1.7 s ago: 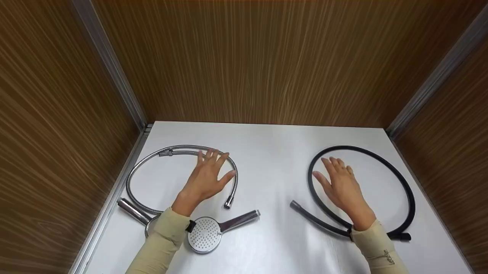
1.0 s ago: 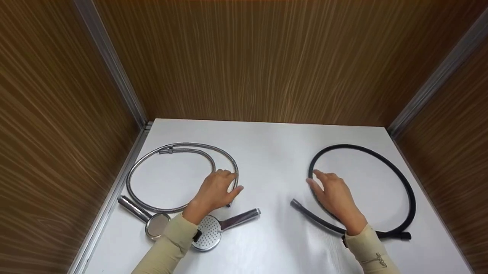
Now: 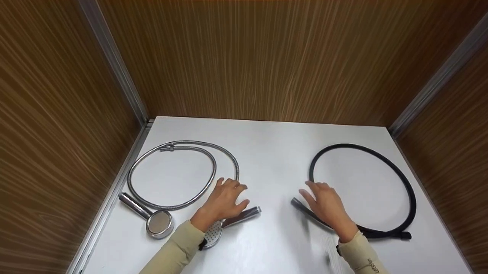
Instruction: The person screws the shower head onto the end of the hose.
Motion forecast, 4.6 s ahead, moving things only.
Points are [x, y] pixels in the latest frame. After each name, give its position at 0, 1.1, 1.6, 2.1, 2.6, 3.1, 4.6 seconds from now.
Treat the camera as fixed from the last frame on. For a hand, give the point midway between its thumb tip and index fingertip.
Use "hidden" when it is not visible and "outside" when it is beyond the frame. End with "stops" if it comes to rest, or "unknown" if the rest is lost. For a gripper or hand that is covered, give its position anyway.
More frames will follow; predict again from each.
chrome shower head with white face: [213, 233] [213, 233] [213, 233] [197, 218] [198, 219] [201, 218] [204, 208]
left hand: [251, 192] [255, 204] [256, 207] [255, 209] [255, 212] [254, 214] [255, 207]
right hand: [307, 185] [302, 194] [300, 198] [302, 205] [302, 204] [304, 206] [304, 200]

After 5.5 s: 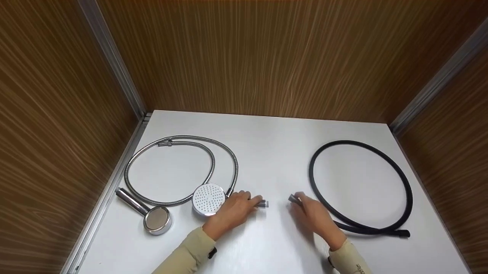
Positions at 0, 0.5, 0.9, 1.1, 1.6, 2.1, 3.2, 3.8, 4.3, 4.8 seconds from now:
chrome shower head with white face: [212, 200] [217, 197] [219, 195] [221, 195] [223, 194] [224, 193] [226, 188] [226, 188] [226, 187] [227, 183]
left hand: [263, 202] [268, 202] [271, 202] [273, 203] [274, 203] [275, 202] [276, 201] stops
right hand: [298, 198] [291, 202] [286, 203] [285, 204] [283, 206] [283, 206] [285, 205] stops

